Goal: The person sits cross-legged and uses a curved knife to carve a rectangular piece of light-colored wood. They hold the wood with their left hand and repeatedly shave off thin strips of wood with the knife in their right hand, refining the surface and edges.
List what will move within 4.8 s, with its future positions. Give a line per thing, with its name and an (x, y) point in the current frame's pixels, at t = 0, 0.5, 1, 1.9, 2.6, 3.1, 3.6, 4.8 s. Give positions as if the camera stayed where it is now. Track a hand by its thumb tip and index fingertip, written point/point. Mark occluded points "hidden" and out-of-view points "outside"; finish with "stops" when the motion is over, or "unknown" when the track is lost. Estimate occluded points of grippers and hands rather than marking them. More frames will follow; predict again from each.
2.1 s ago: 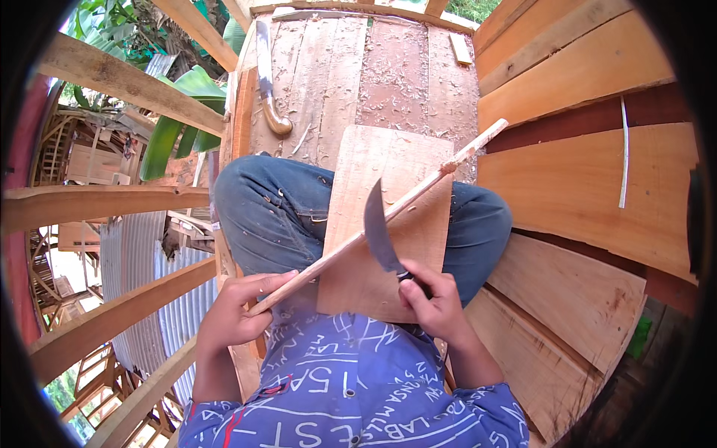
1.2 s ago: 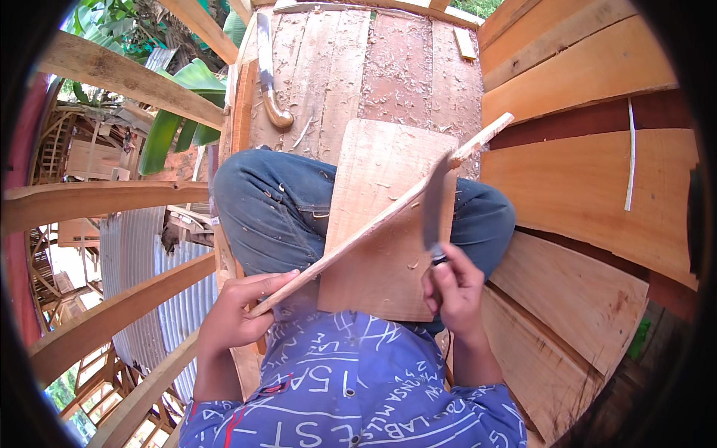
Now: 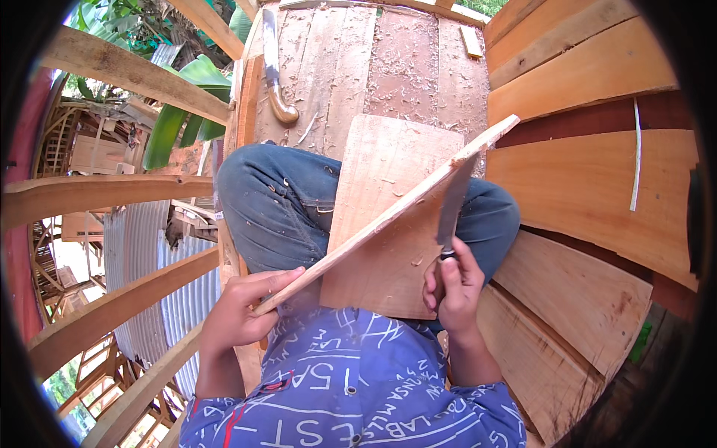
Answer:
curved knife with dark handle: (449, 222) (438, 226) (446, 217) (405, 266) (439, 236) (417, 247) (497, 202) (427, 225)
long notched light wood plank: (390, 215) (390, 214) (389, 211) (407, 202) (416, 199) (418, 197) (418, 205) (415, 193)
left hand: (268, 309)/(300, 272) (268, 310)/(300, 271) (275, 309)/(303, 268) (318, 319)/(341, 268) (325, 318)/(353, 263) (323, 314)/(352, 258) (319, 316)/(352, 260) (317, 318)/(345, 259)
right hand: (423, 272)/(417, 245) (417, 277)/(408, 253) (442, 262)/(438, 237) (405, 270)/(422, 270) (439, 241)/(468, 263) (419, 257)/(445, 274) (488, 212)/(496, 240) (421, 234)/(452, 253)

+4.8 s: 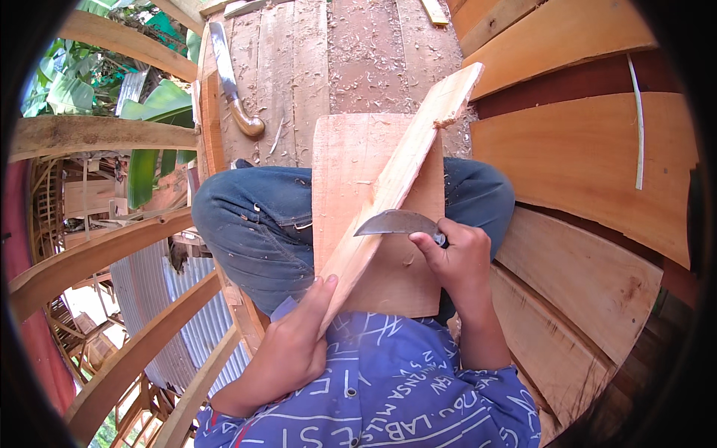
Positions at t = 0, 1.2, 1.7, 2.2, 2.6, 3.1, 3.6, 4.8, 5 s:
curved knife with dark handle: (410, 223) (405, 177) (372, 220) (389, 190) (398, 185) (439, 142) (404, 186) (421, 167) (419, 162)
long notched light wood plank: (391, 193) (374, 188) (375, 186) (375, 178) (378, 176) (375, 187) (381, 183) (385, 183) (387, 185)
left hand: (314, 338)/(329, 278) (314, 329)/(317, 271) (304, 329)/(308, 277) (307, 328)/(306, 275) (307, 326)/(307, 274) (310, 326)/(311, 274) (315, 327)/(315, 275) (321, 330)/(322, 275) (322, 331)/(324, 277)
right hand: (405, 236)/(442, 246) (419, 180)/(445, 198) (369, 232)/(406, 232) (379, 202)/(426, 208) (384, 197)/(431, 204) (431, 158)/(453, 178) (395, 198)/(437, 202) (415, 188)/(441, 199) (405, 195)/(434, 204)

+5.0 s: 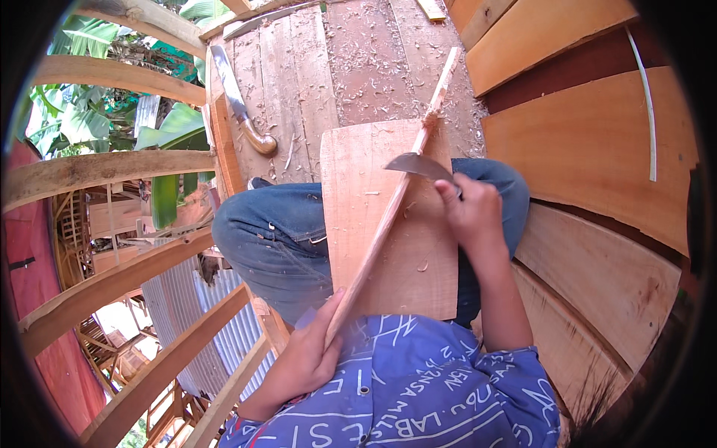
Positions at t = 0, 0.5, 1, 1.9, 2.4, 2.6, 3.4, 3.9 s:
curved knife with dark handle: (430, 169) (404, 209) (462, 178) (432, 213) (422, 227) (424, 223) (419, 221) (454, 189)
long notched light wood plank: (399, 195) (400, 192) (368, 198) (361, 213) (368, 210) stops
left hand: (339, 340)/(340, 288) (339, 337)/(341, 284) (299, 327)/(314, 280) (303, 330)/(322, 288) (299, 333)/(316, 292) (300, 334)/(316, 292) (296, 332)/(311, 292) (298, 331)/(307, 292)
right hand: (416, 204)/(449, 210) (416, 204)/(438, 206) (454, 195)/(462, 214) (438, 221)/(435, 254) (429, 249)/(437, 264) (437, 237)/(447, 256) (426, 239)/(436, 255) (460, 204)/(461, 239)

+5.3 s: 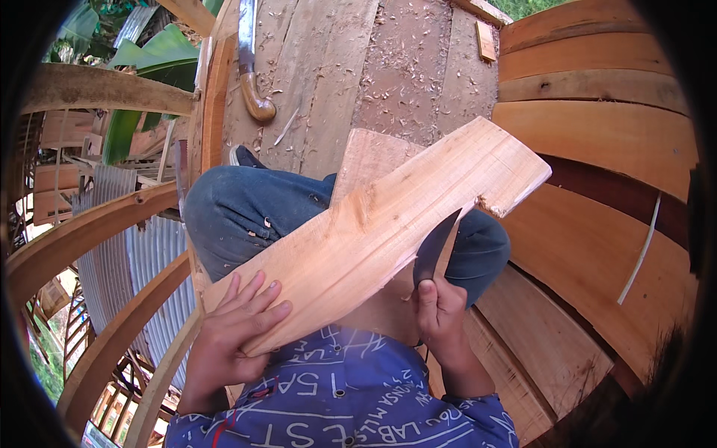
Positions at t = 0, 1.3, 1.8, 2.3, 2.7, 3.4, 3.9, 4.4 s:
curved knife with dark handle: (428, 256) (422, 250) (476, 234) (481, 232) (414, 258) (416, 252) (460, 238) (469, 231)
right hand: (433, 272)/(428, 283) (437, 262)/(424, 283) (453, 254)/(431, 277) (437, 261)/(422, 285) (413, 279)/(405, 295) (438, 268)/(420, 285) (449, 260)/(430, 282) (442, 256)/(424, 279)

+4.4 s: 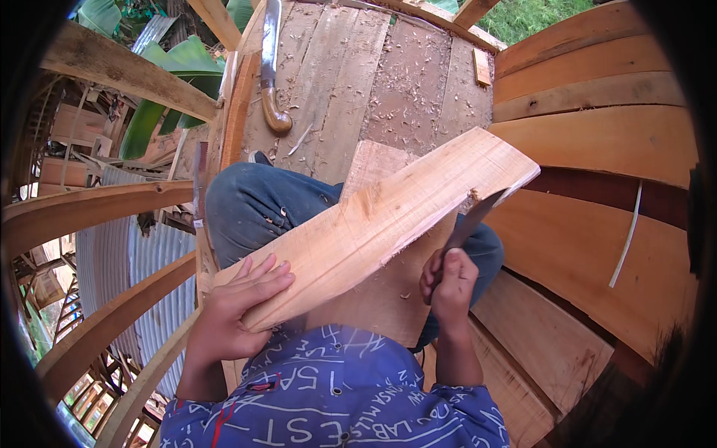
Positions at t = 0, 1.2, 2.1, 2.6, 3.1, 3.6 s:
curved knife with dark handle: (464, 228) (483, 149) (502, 183) (453, 245) (415, 250) (429, 256)
long notched light wood plank: (379, 224) (418, 212) (379, 227) (425, 273) (425, 258) (435, 283)
left hand: (262, 329)/(290, 279) (235, 345)/(263, 287) (257, 318)/(288, 258) (309, 339)/(348, 292) (309, 344)/(350, 287) (327, 361)/(359, 308)
right hand: (440, 251)/(424, 275) (466, 158)/(468, 167) (476, 194)/(474, 198) (451, 273)/(439, 261) (422, 273)/(423, 270) (442, 270)/(442, 279)

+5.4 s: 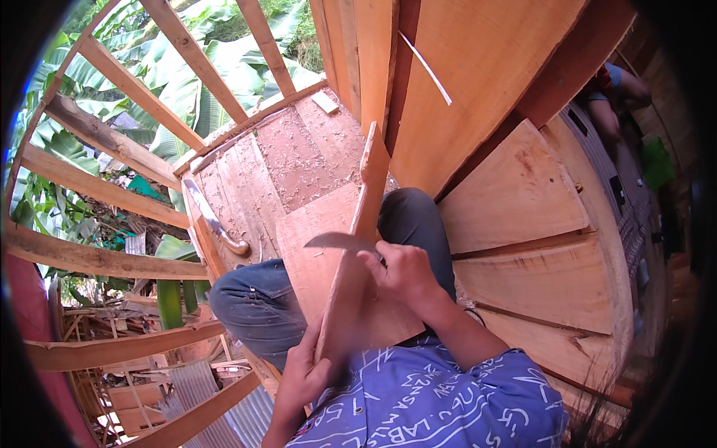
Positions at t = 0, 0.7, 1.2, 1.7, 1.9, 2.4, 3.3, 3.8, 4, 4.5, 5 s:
curved knife with dark handle: (348, 243) (358, 250) (363, 231) (366, 221) (367, 219) (364, 235) (360, 204) (358, 193) (350, 238) (361, 233) (365, 197)
long notched light wood plank: (357, 251) (351, 255) (348, 256) (346, 260) (346, 260) (341, 256) (336, 256) (332, 257) (335, 252) stops
right hand: (366, 249)/(388, 254) (369, 264)/(388, 265) (367, 241)/(395, 246) (368, 231)/(397, 239) (373, 224)/(397, 233) (368, 245)/(387, 258) (359, 212)/(390, 223) (361, 202)/(390, 217) (353, 244)/(380, 253) (358, 243)/(400, 237) (363, 200)/(403, 201)

